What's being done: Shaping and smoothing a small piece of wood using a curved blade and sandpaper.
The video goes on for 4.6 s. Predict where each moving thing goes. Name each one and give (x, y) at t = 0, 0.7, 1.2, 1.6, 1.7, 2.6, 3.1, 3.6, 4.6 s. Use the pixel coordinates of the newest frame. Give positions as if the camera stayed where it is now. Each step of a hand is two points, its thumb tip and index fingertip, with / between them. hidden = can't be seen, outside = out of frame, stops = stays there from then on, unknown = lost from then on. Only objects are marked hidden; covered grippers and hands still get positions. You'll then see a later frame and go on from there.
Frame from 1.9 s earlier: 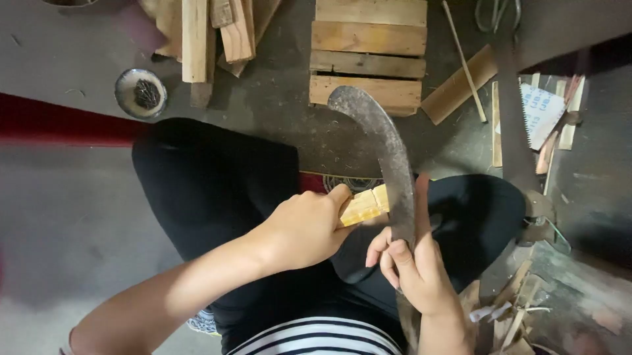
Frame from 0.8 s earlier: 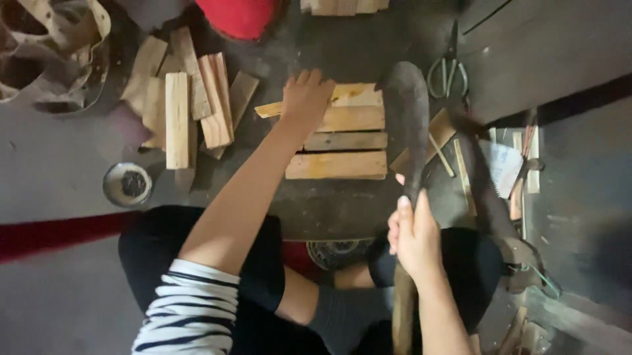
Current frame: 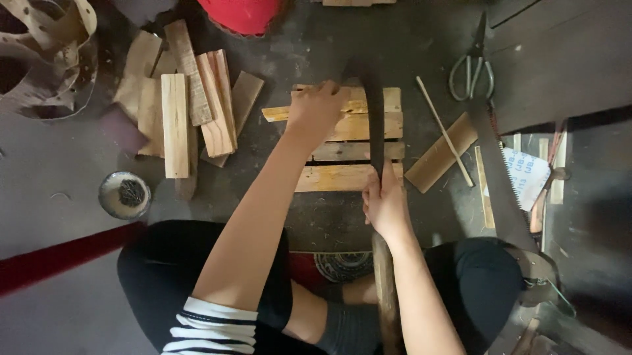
small notched yellow wood piece: (316, 108) (318, 108) (321, 107) (329, 104) (330, 104) (331, 102) (309, 208) (321, 272) (351, 268)
curved sickle with wooden handle: (378, 182) (378, 180) (375, 175) (381, 172) (381, 173) (385, 172) (405, 231) (357, 265) (370, 285)
left hand: (341, 113)/(340, 97) (349, 108)/(339, 96) (324, 113)/(323, 98) (327, 110)/(326, 98) (326, 112)/(327, 99) (332, 105)/(331, 95) (306, 230)/(298, 220) (318, 300)/(312, 254) (355, 296)/(348, 256)
right hand: (377, 173)/(366, 160) (374, 167)/(364, 158) (374, 164)/(365, 161) (378, 161)/(369, 164) (378, 161)/(369, 165) (382, 152)/(364, 156) (394, 233)/(407, 223) (353, 251)/(367, 228) (390, 274)/(389, 272)

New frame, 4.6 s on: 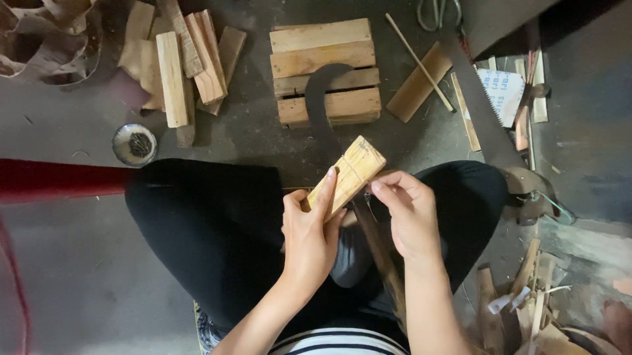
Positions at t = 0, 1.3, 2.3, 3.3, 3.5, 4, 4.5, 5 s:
small notched yellow wood piece: (340, 184) (304, 57) (317, 49) (311, 51) (312, 53) (311, 54) (309, 57) (308, 165)
curved sickle with wooden handle: (357, 197) (424, 189) (374, 114) (372, 116) (371, 118) (372, 119) (372, 124) (381, 186)
left hand: (346, 212)/(335, 171) (298, 70)/(291, 64) (313, 53)/(308, 45) (312, 51)/(309, 40) (311, 56)/(308, 46) (312, 54)/(308, 42) (307, 60)/(303, 45) (303, 186)/(295, 174)
right hand: (375, 186)/(373, 185) (423, 197)/(406, 176) (367, 109)/(364, 116) (367, 113)/(371, 114) (367, 113)/(369, 112) (368, 115)/(370, 110) (369, 106)/(367, 113) (369, 189)/(384, 180)

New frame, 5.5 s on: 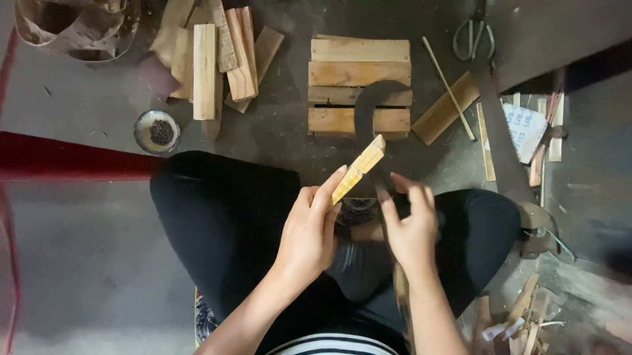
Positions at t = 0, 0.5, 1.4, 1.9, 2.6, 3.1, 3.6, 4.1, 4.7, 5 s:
small notched yellow wood piece: (346, 183) (366, 198) (355, 202) (318, 183) (340, 192) (347, 200) (352, 197) (347, 196) (352, 203) (352, 203)
hand saw: (504, 153) (504, 153) (504, 153) (504, 153) (504, 153) (504, 153) (504, 153) (504, 153) (513, 168) (534, 192)
left hand: (338, 207)/(339, 172) (361, 217)/(370, 186) (349, 222)/(370, 189) (303, 219)/(316, 170) (328, 222)/(337, 174) (331, 225)/(343, 182) (342, 221)/(347, 179) (339, 222)/(340, 176) (339, 228)/(345, 182) (338, 227)/(344, 181)
right hand: (380, 197)/(390, 179) (388, 205)/(392, 199) (394, 206)/(390, 205) (474, 144)/(491, 134) (491, 162)/(493, 162) (519, 208)/(526, 206) (521, 223)/(523, 212) (508, 235)/(516, 234) (512, 242)/(527, 241) (527, 278)/(538, 284)

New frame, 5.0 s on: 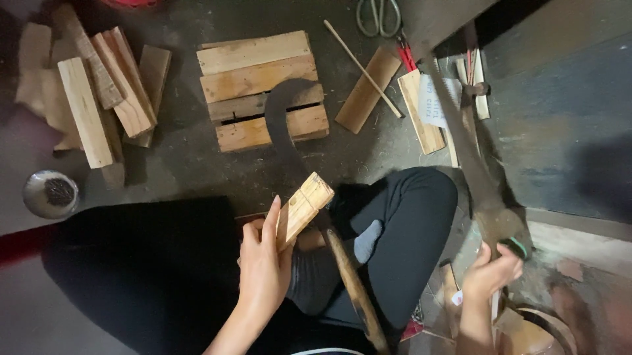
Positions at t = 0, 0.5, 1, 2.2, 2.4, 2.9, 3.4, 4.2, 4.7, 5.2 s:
small notched yellow wood piece: (291, 220) (292, 217) (290, 218) (261, 220) (250, 214) (254, 234) (273, 263) (281, 280) (278, 285) (284, 290)
curved sickle with wooden handle: (325, 223) (325, 223) (325, 223) (325, 223) (325, 223) (321, 213) (319, 298) (320, 319) (323, 321) (325, 324)
hand saw: (472, 163) (488, 172) (487, 171) (471, 182) stops
left hand: (284, 248)/(276, 201) (287, 243)/(275, 199) (286, 244)/(272, 200) (274, 234)/(246, 195) (267, 227)/(248, 200) (238, 231)/(261, 211) (283, 278)/(277, 247) (274, 300)/(276, 264) (277, 300)/(275, 257) (276, 300)/(275, 268)
right hand: (486, 243)/(497, 247) (470, 233)/(480, 238) (465, 194)/(466, 189) (404, 137)/(416, 121) (311, 163)/(335, 138) (304, 175)/(324, 144) (310, 310)/(335, 234) (310, 320)/(340, 239) (312, 323)/(341, 242) (314, 326)/(341, 245)

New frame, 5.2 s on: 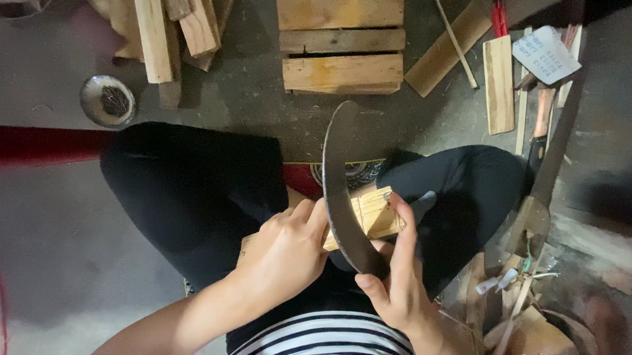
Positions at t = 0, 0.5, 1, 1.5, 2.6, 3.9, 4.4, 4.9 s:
small notched yellow wood piece: (328, 232) (327, 240) (324, 226) (297, 197) (305, 183) (331, 222) (323, 218) (321, 225)
curved sickle with wooden handle: (373, 268) (375, 274) (393, 252) (436, 241) (412, 232) (385, 246) (376, 245) (371, 260)
left hand: (318, 240)/(323, 209) (323, 248)/(325, 215) (328, 236)/(328, 216) (291, 170)/(320, 166) (321, 192)/(324, 168) (328, 227)/(329, 205) (328, 224)/(327, 204) (334, 229)/(323, 208)
right hand: (362, 267)/(399, 198) (355, 274)/(396, 205) (385, 292)/(406, 192) (446, 239)/(443, 168) (395, 224)/(385, 185) (396, 242)/(395, 172) (384, 240)/(403, 178) (366, 261)/(401, 191)

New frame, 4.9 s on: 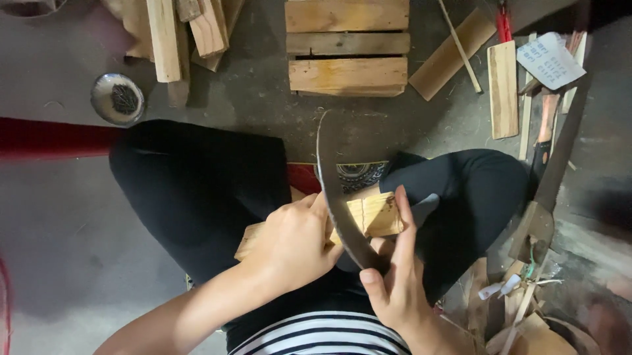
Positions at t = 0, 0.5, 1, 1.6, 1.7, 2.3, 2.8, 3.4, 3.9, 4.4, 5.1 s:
small notched yellow wood piece: (324, 228) (321, 231) (324, 232) (319, 236) (321, 237) (322, 242) (323, 204) (304, 172) (329, 189) (363, 206) (349, 128)
curved sickle with wooden handle: (374, 263) (376, 272) (372, 268) (367, 268) (368, 270) (369, 267) (448, 249) (417, 225) (411, 230) (453, 226) (379, 225)
left hand: (337, 232)/(326, 211) (335, 238)/(327, 218) (341, 239)/(330, 223) (331, 241)/(328, 225) (331, 243)/(328, 230) (332, 250)/(334, 234) (349, 194)/(337, 192) (277, 148)/(312, 127) (268, 177)/(314, 143) (298, 187)/(303, 155) (329, 185)/(322, 189)
right hand: (369, 264)/(404, 195) (364, 270)/(405, 202) (366, 267)/(400, 202) (361, 270)/(391, 205) (360, 271)/(390, 205) (353, 266)/(393, 205) (472, 248)/(466, 186) (411, 224)/(407, 177) (384, 234)/(383, 221) (430, 232)/(420, 207) (381, 223)/(367, 180)

